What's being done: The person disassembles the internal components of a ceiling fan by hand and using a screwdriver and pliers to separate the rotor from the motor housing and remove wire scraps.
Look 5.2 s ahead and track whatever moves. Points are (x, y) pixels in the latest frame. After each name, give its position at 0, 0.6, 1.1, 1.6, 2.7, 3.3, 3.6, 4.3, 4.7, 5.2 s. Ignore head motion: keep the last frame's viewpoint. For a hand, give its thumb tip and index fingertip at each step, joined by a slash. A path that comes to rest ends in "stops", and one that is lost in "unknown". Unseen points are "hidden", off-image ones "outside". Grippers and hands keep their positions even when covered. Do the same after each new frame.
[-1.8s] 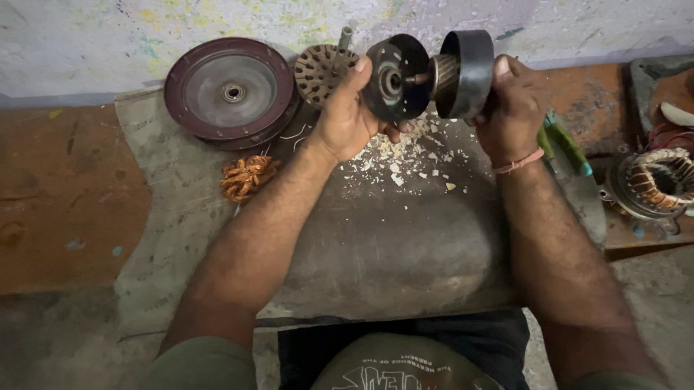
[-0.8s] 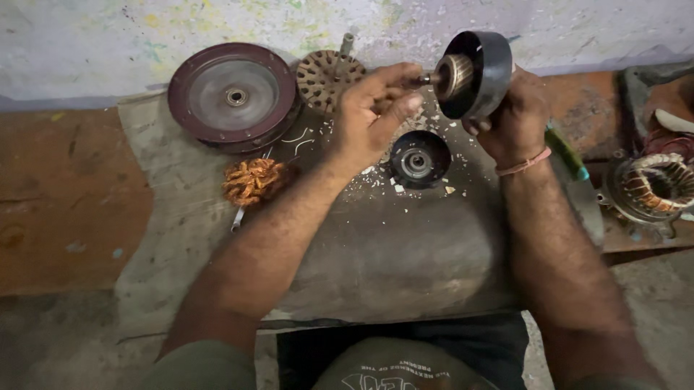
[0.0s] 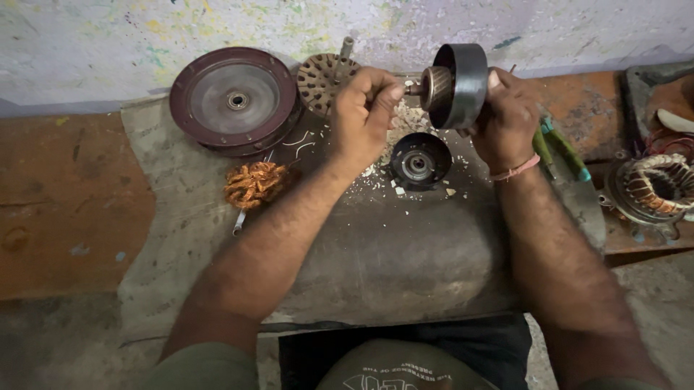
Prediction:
rotor with shaft in black housing: (453, 87) (457, 87) (456, 86) (448, 89) (455, 91) (437, 97) (449, 95) (453, 94) (462, 88) (449, 94)
left hand: (400, 86)/(399, 89) (405, 95)/(406, 85) (402, 99)/(402, 86) (401, 103)/(405, 87) (403, 102)/(403, 101) (386, 101)/(384, 98) (399, 108)/(395, 105) (400, 112)/(399, 103) (407, 106)/(406, 83) (393, 100)/(395, 108)
right hand: (496, 77)/(471, 87) (501, 71)/(475, 94) (499, 81)/(472, 87) (488, 82)/(467, 95) (496, 80)/(471, 89) (465, 92)/(467, 108) (484, 84)/(463, 96) (488, 82)/(468, 102) (500, 78)/(477, 92) (487, 84)/(471, 106)

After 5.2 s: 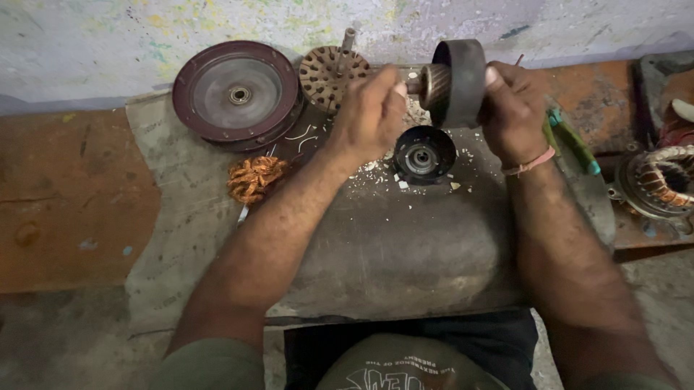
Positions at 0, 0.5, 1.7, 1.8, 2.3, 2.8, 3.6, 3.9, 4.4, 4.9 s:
black motor end cover with bearing: (424, 154) (424, 154) (424, 154) (423, 154) (403, 95) (399, 68) (408, 68) (408, 64) (410, 87) (411, 88)
rotor with shaft in black housing: (453, 85) (446, 91) (463, 77) (463, 76) (501, 59) (459, 74) (456, 74) (455, 71) (453, 85) (455, 86)
left hand: (395, 92)/(398, 100) (394, 88)/(394, 95) (405, 137)/(394, 128) (406, 130)/(397, 125) (382, 84)/(371, 59) (385, 79)/(371, 59) (408, 89)/(401, 56) (414, 91)/(401, 54) (407, 111)/(395, 47) (413, 118)/(401, 46)
right hand: (493, 73)/(476, 96) (480, 73)/(458, 90) (495, 63)/(486, 89) (497, 65)/(487, 85) (540, 57)/(510, 61) (488, 60)/(485, 89) (478, 70)/(483, 86) (470, 78)/(478, 81) (482, 69)/(461, 101) (483, 71)/(461, 102)

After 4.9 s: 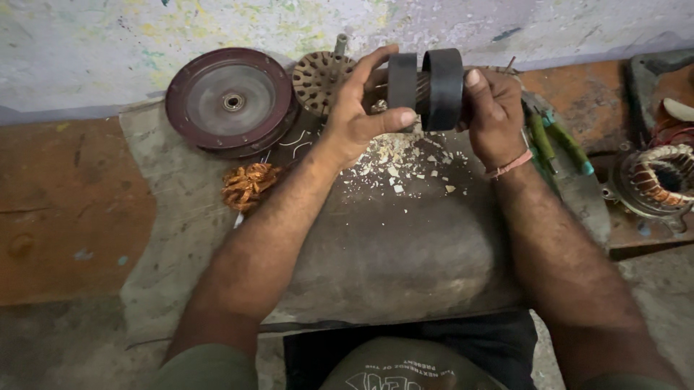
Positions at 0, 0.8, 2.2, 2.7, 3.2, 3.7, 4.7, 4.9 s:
black motor end cover with bearing: (402, 91) (409, 88) (387, 102) (401, 122) (412, 150) (411, 155) (376, 85) (375, 87)
rotor with shaft in black housing: (441, 89) (445, 86) (514, 92) (503, 99) stops
green-handled screwdriver: (535, 165) (535, 165) (535, 165) (535, 165) (535, 165) (528, 173) (509, 190) (497, 187)
left hand: (406, 121)/(392, 50) (367, 80)/(350, 27) (349, 71)/(394, 78) (400, 110)/(403, 99) (406, 137)/(408, 131) (408, 140)/(404, 129) (351, 62)/(354, 48) (349, 63)/(354, 50)
right hand: (473, 73)/(454, 104) (486, 68)/(462, 93) (548, 60)/(564, 73) (584, 86)/(608, 74) (504, 148)/(523, 147) (504, 142)/(522, 120) (426, 194)/(433, 176) (385, 210)/(374, 232)

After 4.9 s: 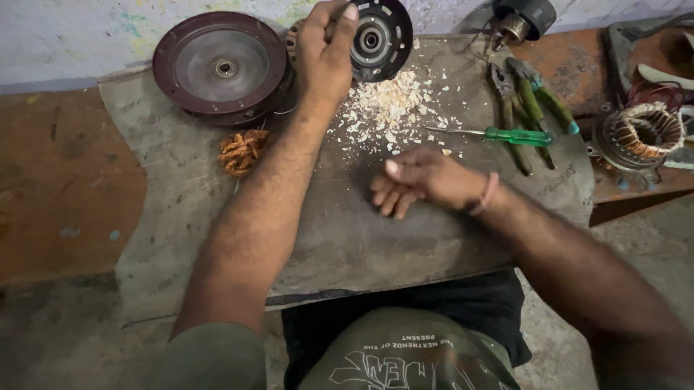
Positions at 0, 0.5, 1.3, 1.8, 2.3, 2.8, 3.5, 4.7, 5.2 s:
left hand: (350, 12)/outside (348, 8)/outside (351, 10)/(353, 6) (349, 9)/(349, 21) (350, 9)/(348, 17) (345, 8)/(347, 15) (344, 8)/(348, 3) (351, 9)/(352, 12) (360, 17)/(361, 12)
right hand: (389, 164)/(376, 189) (385, 138)/(370, 157) (361, 116)/(348, 129) (416, 103)/(404, 98) (389, 128)/(383, 149) (403, 106)/(388, 108) (410, 107)/(400, 120) (406, 92)/(396, 107) (407, 100)/(414, 96)

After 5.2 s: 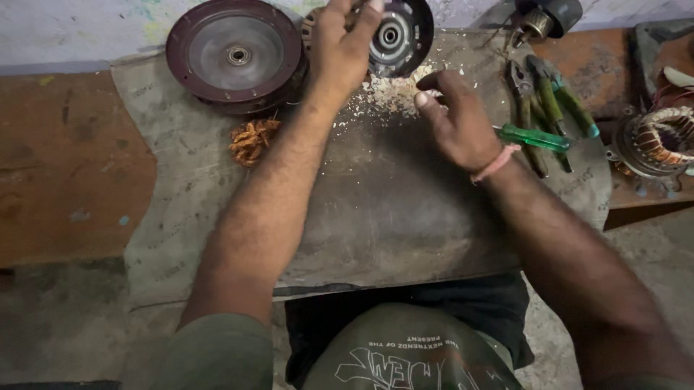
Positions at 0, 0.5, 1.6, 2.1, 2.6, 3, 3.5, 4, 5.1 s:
black motor end cover with bearing: (395, 36) (412, 123) (414, 123) (413, 123) (406, 122) (401, 121) (409, 127) stops
green-handled screwdriver: (517, 133) (497, 122) (468, 142) (464, 140) (463, 139) (460, 138) (461, 142) (471, 146) (500, 111)
left hand: (377, 6)/(378, 0) (416, 109)/(419, 89) (414, 113)/(409, 87) (408, 114)/(408, 82) (398, 113)/(397, 102) (397, 114)/(392, 87) (402, 114)/(408, 91) (404, 118)/(414, 93) (402, 124)/(416, 92)
right hand: (422, 95)/(430, 91) (495, 127)/(504, 117) (487, 161)/(473, 138) (492, 158)/(459, 138) (491, 166)/(454, 136) (487, 168)/(452, 133) (490, 162)/(457, 138) (496, 169)/(460, 142) (508, 130)/(486, 101)

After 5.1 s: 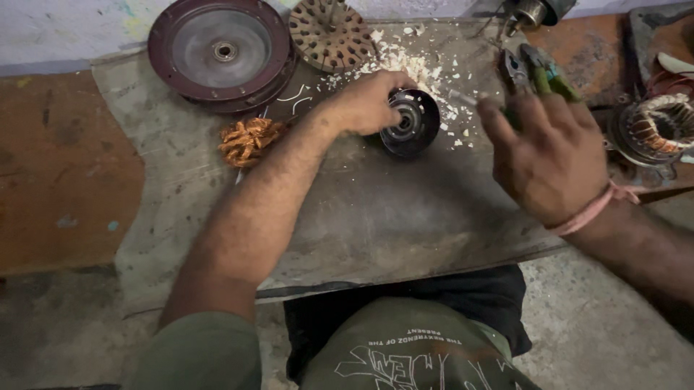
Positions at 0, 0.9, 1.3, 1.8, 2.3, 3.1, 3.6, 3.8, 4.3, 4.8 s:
green-handled screwdriver: (499, 110) (463, 154) (463, 158) (461, 155) (455, 156) (450, 141) (445, 143) (448, 142) (454, 141) (442, 145)
left hand: (396, 121)/(411, 87) (407, 110)/(394, 92) (404, 104)/(401, 84) (410, 109)/(409, 82) (410, 115)/(406, 85) (401, 110)/(396, 91) (400, 109)/(397, 87) (400, 109)/(397, 89) (401, 111)/(398, 91) (400, 111)/(394, 86)
right hand: (507, 128)/(484, 99) (488, 176)/(467, 147) (483, 182)/(465, 150) (483, 179)/(462, 149) (473, 176)/(456, 152) (470, 155)/(452, 143) (464, 160)/(446, 149) (464, 158)/(447, 147) (465, 153)/(450, 144) (456, 148)/(440, 146)

